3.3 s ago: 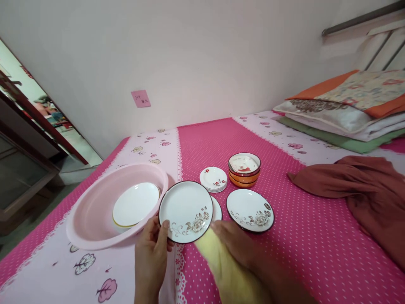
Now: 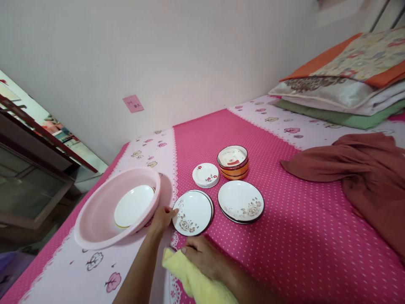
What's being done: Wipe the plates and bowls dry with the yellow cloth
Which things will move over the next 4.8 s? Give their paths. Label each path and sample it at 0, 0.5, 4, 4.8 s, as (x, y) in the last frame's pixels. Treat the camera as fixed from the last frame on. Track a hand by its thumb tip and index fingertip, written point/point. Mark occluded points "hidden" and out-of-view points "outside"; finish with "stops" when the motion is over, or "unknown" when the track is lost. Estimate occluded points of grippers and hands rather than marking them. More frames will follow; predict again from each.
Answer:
dark-rimmed white floral plate: (192, 213) (181, 218) hidden (178, 231)
left hand: (180, 207)/(172, 214) (174, 223)/(172, 222) unknown

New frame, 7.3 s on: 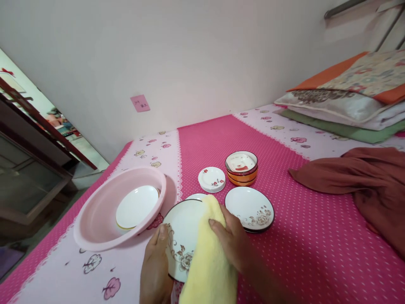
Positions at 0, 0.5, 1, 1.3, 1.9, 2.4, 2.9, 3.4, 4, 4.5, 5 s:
yellow cloth: (210, 255) (196, 260) (208, 250) (187, 236) (231, 246) (217, 286) (208, 282) (210, 256) (235, 245) (224, 259) (224, 264)
dark-rimmed white floral plate: (188, 239) (190, 233) (191, 228) (202, 218) (192, 232) (191, 227) (193, 220) (196, 219) (185, 221) (190, 226) (191, 228)
right hand: (210, 217)/(205, 205) (204, 226)/(204, 213) (210, 222)/(212, 197) (198, 252)/(178, 232) (229, 201)/(223, 194) (205, 250)/(191, 227) (204, 235)/(194, 224) (207, 234)/(205, 210) (232, 199)/(227, 200) (215, 216)/(210, 205) (215, 218)/(209, 209)

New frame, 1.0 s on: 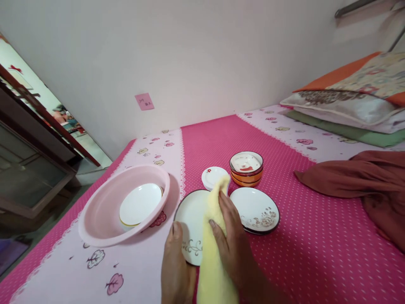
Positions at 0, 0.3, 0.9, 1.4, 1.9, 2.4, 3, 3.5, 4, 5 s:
yellow cloth: (213, 249) (191, 235) (237, 246) (223, 286) (213, 281) (214, 255) (240, 245) (229, 259) (228, 264) hidden
dark-rimmed white floral plate: (196, 226) (206, 217) (196, 230) (196, 226) (197, 219) (201, 217) (188, 219) (194, 224) (195, 227) (206, 225)
left hand: (180, 221)/(185, 210) (179, 221)/(186, 210) (170, 221)/(174, 210) (172, 220)/(184, 210) (174, 217)/(173, 209) (194, 224)/(186, 206) (169, 228)/(163, 211) (165, 221)/(175, 206) (157, 220)/(179, 209) (198, 223)/(197, 211)
right hand: (215, 221)/(217, 196) (203, 251)/(183, 230) (235, 200)/(228, 193) (211, 249)/(196, 225) (209, 234)/(199, 223) (212, 233)/(210, 209) (238, 198)/(232, 199) (221, 216)/(214, 204) (221, 217)/(213, 208) unknown

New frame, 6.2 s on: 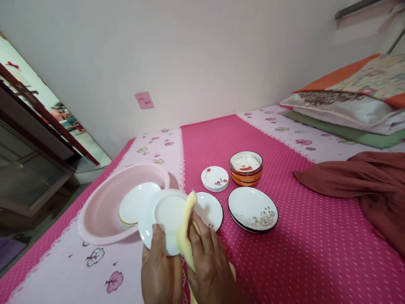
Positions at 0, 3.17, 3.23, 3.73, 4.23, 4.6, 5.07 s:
yellow cloth: (186, 232) hidden hidden hidden (221, 277) (196, 271) (199, 291)
dark-rimmed white floral plate: (168, 221) (251, 206) stops
left hand: (160, 223)/(160, 212) (236, 206)/(234, 213) (236, 207)/(233, 212) (233, 200)/(230, 207) (209, 197)/(203, 207) (179, 224)/(174, 222) (186, 214)/(186, 218)

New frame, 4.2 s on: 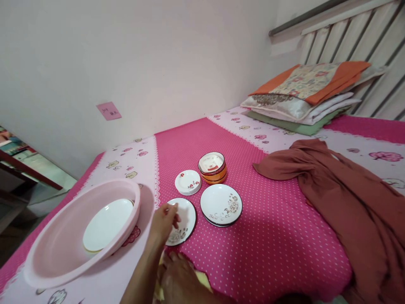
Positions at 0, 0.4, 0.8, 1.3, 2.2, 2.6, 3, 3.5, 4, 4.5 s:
yellow cloth: (199, 280) (174, 282) (177, 302) outside (173, 297) (175, 288) (169, 292) (148, 242) (168, 243) (163, 231)
dark-rimmed white floral plate: (181, 220) (181, 220) (181, 220) (167, 233) (148, 244) (143, 239) (135, 241) (150, 231) (163, 235) (121, 241)
left hand: (179, 205)/(175, 215) (151, 239)/(147, 237) (161, 226)/(162, 230) (161, 228)/(159, 229) (147, 235)/(145, 230) (147, 229)/(152, 223) (142, 229)/(148, 220) (147, 229)/(151, 216) (159, 221)/(164, 210) (125, 232)/(133, 220)
right hand: outside/(155, 277) (154, 303)/(155, 278) (155, 299)/(156, 280) outside/(164, 281) (166, 300)/(160, 269) outside/(170, 267) outside/(176, 290) (141, 252)/(133, 229) (167, 221)/(158, 201) (167, 228)/(158, 205)

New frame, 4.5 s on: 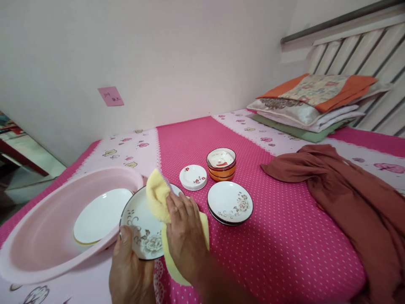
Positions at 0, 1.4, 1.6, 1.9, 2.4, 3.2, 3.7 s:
yellow cloth: (171, 224) hidden hidden (210, 233) (195, 242) (192, 243) (178, 254)
dark-rimmed white floral plate: (149, 222) (169, 222) (172, 222) (172, 224) (158, 217) (156, 222) (145, 224)
left hand: (128, 221)/(136, 209) (128, 222)/(144, 204) (125, 224)/(148, 204) (127, 223)/(149, 204) (128, 224)/(134, 209) (121, 225)/(125, 211) (110, 231)/(115, 219)

